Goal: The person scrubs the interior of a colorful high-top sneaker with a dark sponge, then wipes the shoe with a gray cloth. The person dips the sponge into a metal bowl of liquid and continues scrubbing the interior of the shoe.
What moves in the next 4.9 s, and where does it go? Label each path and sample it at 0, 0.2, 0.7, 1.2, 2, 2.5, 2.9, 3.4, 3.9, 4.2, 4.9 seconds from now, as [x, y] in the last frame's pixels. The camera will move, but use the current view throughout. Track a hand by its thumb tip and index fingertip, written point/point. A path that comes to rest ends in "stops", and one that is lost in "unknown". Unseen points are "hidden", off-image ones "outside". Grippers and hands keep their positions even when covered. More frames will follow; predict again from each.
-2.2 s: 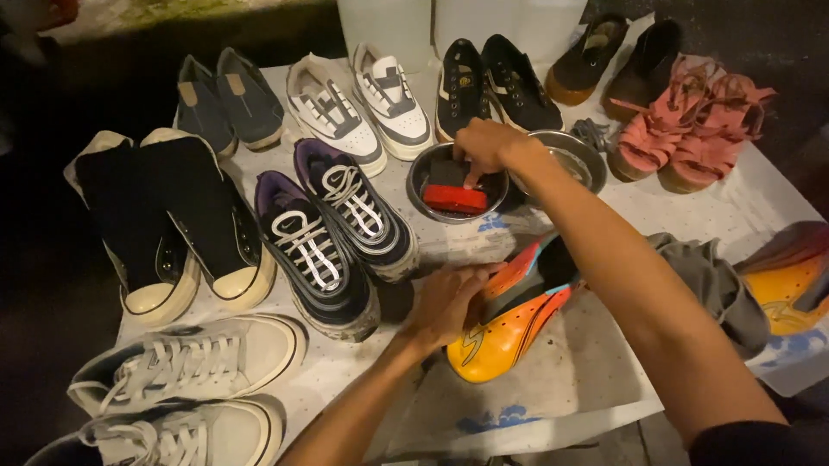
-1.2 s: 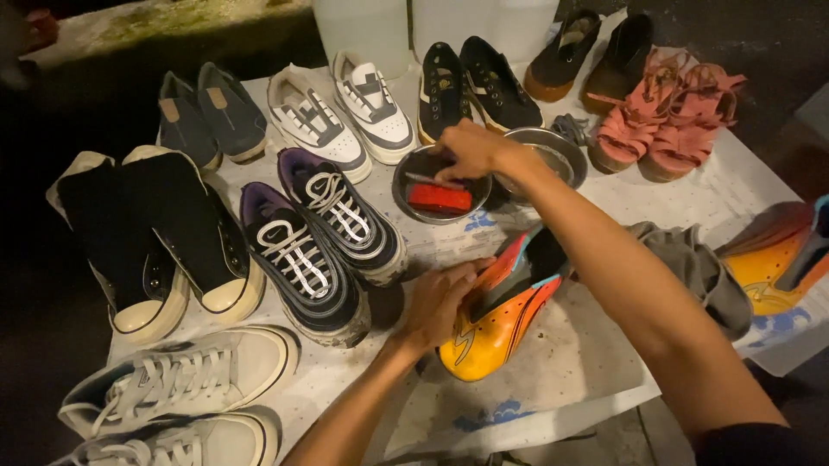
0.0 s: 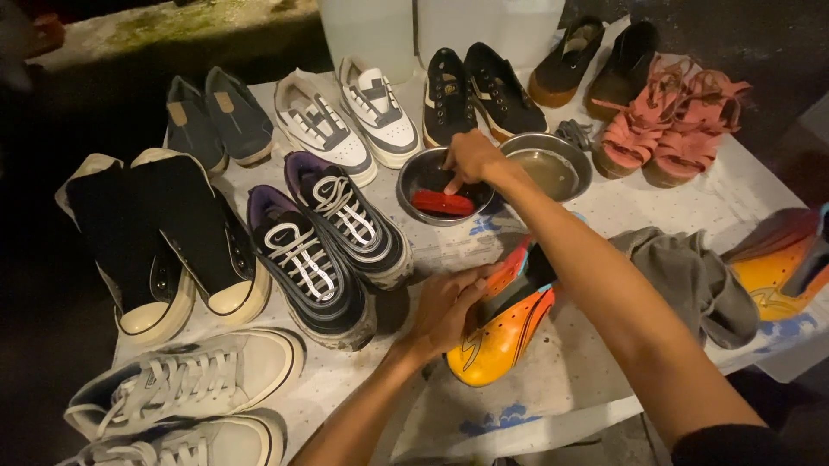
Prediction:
dark sponge: [440, 179] [442, 173] [444, 165] [458, 156] [459, 124] [444, 84] [449, 135] [441, 180] [443, 135] [448, 124] [442, 109]
left hand: [488, 280]/[503, 274] [489, 274]/[507, 267] [493, 279]/[502, 264] [503, 290]/[510, 266] [511, 306]/[522, 275] [504, 300]/[524, 272] [508, 303]/[523, 273] [507, 299]/[525, 273] [502, 295]/[523, 273] [497, 291]/[524, 277] [491, 276]/[518, 263]
right hand: [447, 193]/[446, 171] [447, 185]/[449, 169] [456, 184]/[449, 164] [459, 175]/[456, 140] [457, 151]/[458, 104] [447, 124]/[442, 81] [450, 159]/[446, 120] [456, 160]/[442, 128] [452, 168]/[438, 132] [449, 149]/[429, 126] [452, 127]/[432, 90]

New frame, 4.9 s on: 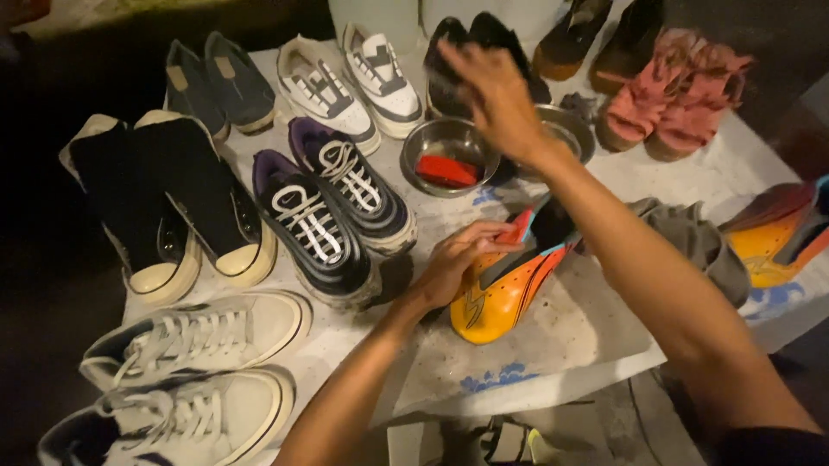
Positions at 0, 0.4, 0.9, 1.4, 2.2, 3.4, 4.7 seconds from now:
dark sponge: [447, 78] [448, 130] [457, 133] [462, 101] [539, 129] [561, 108] [559, 109]
left hand: [493, 240]/[519, 230] [496, 240]/[520, 232] [492, 242]/[512, 238] [489, 241]/[514, 233] [494, 236]/[516, 229] [501, 246]/[526, 248] [495, 246]/[515, 230]
right hand: [457, 97]/[438, 57] [456, 146]/[440, 105] [466, 152]/[457, 112] [466, 133]/[458, 103] [539, 140]/[533, 117] [558, 131]/[566, 83] [562, 127]/[564, 95]

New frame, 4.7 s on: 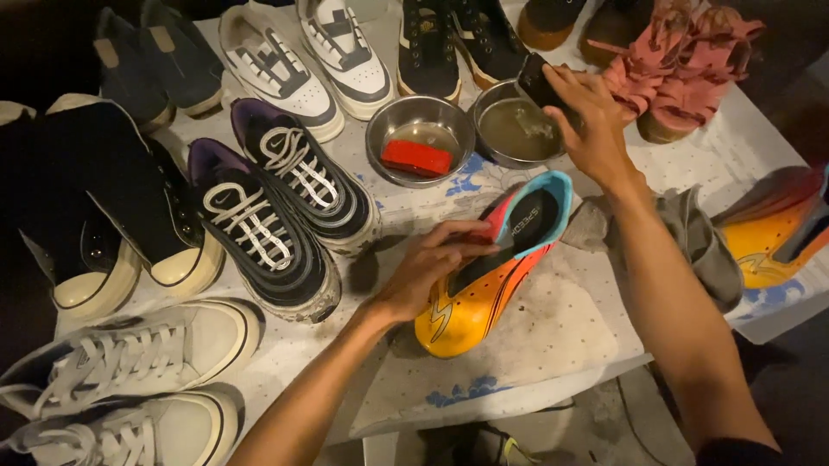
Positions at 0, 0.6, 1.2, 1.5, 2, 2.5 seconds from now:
left hand: [459, 255]/[486, 231] [456, 248]/[486, 231] stops
right hand: [545, 105]/[548, 67] [543, 108]/[542, 71] [541, 111]/[537, 74] [542, 112]/[538, 74] [534, 118]/[539, 71] [534, 119]/[533, 82]

